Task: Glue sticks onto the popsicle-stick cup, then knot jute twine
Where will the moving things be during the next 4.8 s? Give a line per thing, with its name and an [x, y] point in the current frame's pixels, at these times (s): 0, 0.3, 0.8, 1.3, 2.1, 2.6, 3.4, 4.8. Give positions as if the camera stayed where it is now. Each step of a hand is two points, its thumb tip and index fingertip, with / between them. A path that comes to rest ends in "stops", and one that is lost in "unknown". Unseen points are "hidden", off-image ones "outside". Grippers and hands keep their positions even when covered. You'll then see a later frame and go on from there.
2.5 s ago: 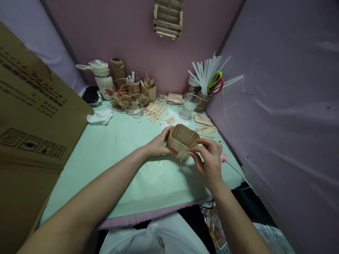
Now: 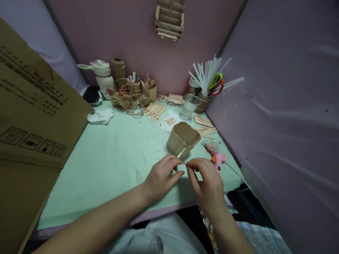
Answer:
pink hot glue gun: [217, 157] [217, 157] [217, 159] [220, 160] [192, 182] [188, 181] [195, 177] [191, 178]
wooden popsicle stick: [182, 164] [178, 172] [177, 166] [172, 169] [166, 166] stops
left hand: [181, 169]/[184, 164] [177, 171]/[181, 173] [175, 171]/[180, 170] [168, 173]/[173, 174] [156, 171]/[159, 168] stops
right hand: [189, 167]/[187, 169] [182, 174]/[179, 176] [219, 160]/[221, 167] [215, 164]/[218, 168] [192, 186]/[191, 189] [185, 187]/[184, 184] [192, 183]/[192, 181] [188, 185]/[188, 182]

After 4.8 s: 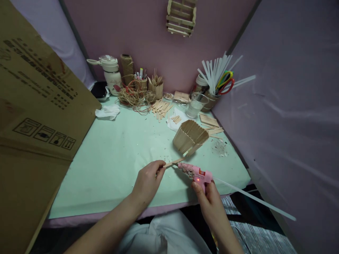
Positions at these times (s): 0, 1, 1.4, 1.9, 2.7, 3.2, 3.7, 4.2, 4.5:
pink hot glue gun: [199, 176] [206, 173] [207, 171] [234, 164] [228, 159] stops
wooden popsicle stick: [173, 163] [173, 163] [173, 162] [174, 163] [181, 169] [190, 158] [196, 154] [190, 153] [190, 153]
left hand: [163, 167]/[166, 166] [163, 167]/[166, 165] [163, 167]/[166, 165] [163, 167]/[165, 165] [175, 171]/[177, 170] [185, 166]/[188, 167] unknown
right hand: [195, 182]/[194, 179] [202, 177]/[202, 174] [203, 175]/[200, 171] [227, 167]/[228, 166] [196, 174]/[194, 167] [192, 162]/[189, 155] [206, 156]/[202, 155] [200, 155]/[196, 154] [198, 154]/[194, 153]

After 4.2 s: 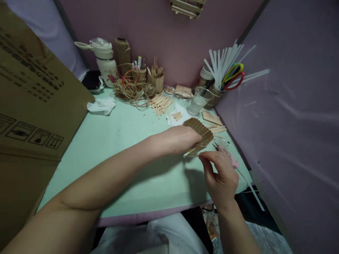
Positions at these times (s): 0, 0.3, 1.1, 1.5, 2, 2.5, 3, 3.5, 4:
right hand: [204, 159]/[199, 157] [201, 157]/[197, 156] [200, 155]/[196, 149] [201, 155]/[198, 148] [201, 153]/[199, 146] [202, 152]/[199, 145] [203, 148]/[201, 145] [202, 146]/[201, 146] [194, 157]/[194, 160]

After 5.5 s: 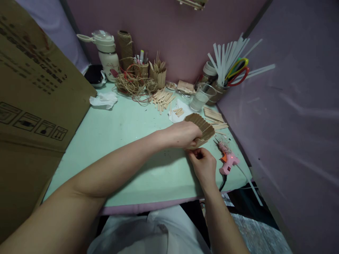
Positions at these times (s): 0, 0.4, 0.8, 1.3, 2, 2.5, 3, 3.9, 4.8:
popsicle-stick cup: [198, 132] [197, 132] [197, 132] [198, 132] [198, 131] [198, 131] [198, 131] [194, 133] [184, 123]
left hand: [191, 142]/[191, 145] [192, 143]/[192, 144] [191, 143]/[189, 143] [197, 143]/[190, 145] [206, 142]/[194, 147] [207, 143]/[195, 147] [211, 142]/[195, 147] [187, 128]/[179, 109] [181, 126]/[173, 113]
right hand: [189, 150]/[193, 157] [188, 150]/[193, 157] [190, 148]/[194, 157] [195, 145]/[199, 155] [191, 147]/[197, 156] [192, 147]/[199, 156] [196, 145]/[202, 155] [188, 150]/[209, 132] [181, 138]/[193, 122]

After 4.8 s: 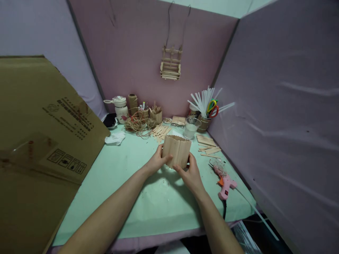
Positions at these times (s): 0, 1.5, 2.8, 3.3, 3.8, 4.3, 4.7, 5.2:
popsicle-stick cup: [176, 152] [180, 162] [178, 167] [180, 164] [180, 163] stops
left hand: [173, 155]/[168, 144] [177, 175]/[171, 144] [191, 162]/[186, 142] [161, 158]/[157, 150] [167, 161]/[163, 151] [178, 168]/[181, 163] [180, 167]/[180, 168] [180, 167]/[179, 168]
right hand: [174, 164]/[184, 150] [183, 161]/[193, 137] [177, 158]/[178, 143] [200, 147]/[188, 147] [199, 160]/[192, 154] [183, 169]/[182, 165] [183, 168]/[182, 169] [183, 168]/[181, 170]

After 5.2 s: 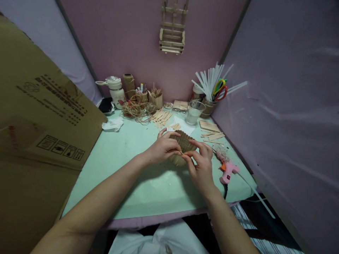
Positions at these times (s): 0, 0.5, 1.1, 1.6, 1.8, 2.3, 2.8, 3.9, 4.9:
popsicle-stick cup: [181, 147] [183, 147] [186, 147] [186, 148] [187, 147] [186, 149] [183, 148] [172, 150] [170, 149]
left hand: [182, 153]/[180, 154] [182, 159]/[186, 151] [184, 157]/[180, 159] [183, 157]/[180, 159] [183, 157]/[180, 159] [183, 159]/[190, 146] [174, 155]/[171, 134] [157, 134]/[176, 139] [174, 158]/[155, 130]
right hand: [185, 154]/[183, 156] [196, 156]/[196, 146] [199, 156]/[198, 151] [199, 156]/[197, 151] [199, 156]/[198, 150] [195, 157]/[195, 148] [176, 163]/[193, 144] [159, 188]/[176, 162] unknown

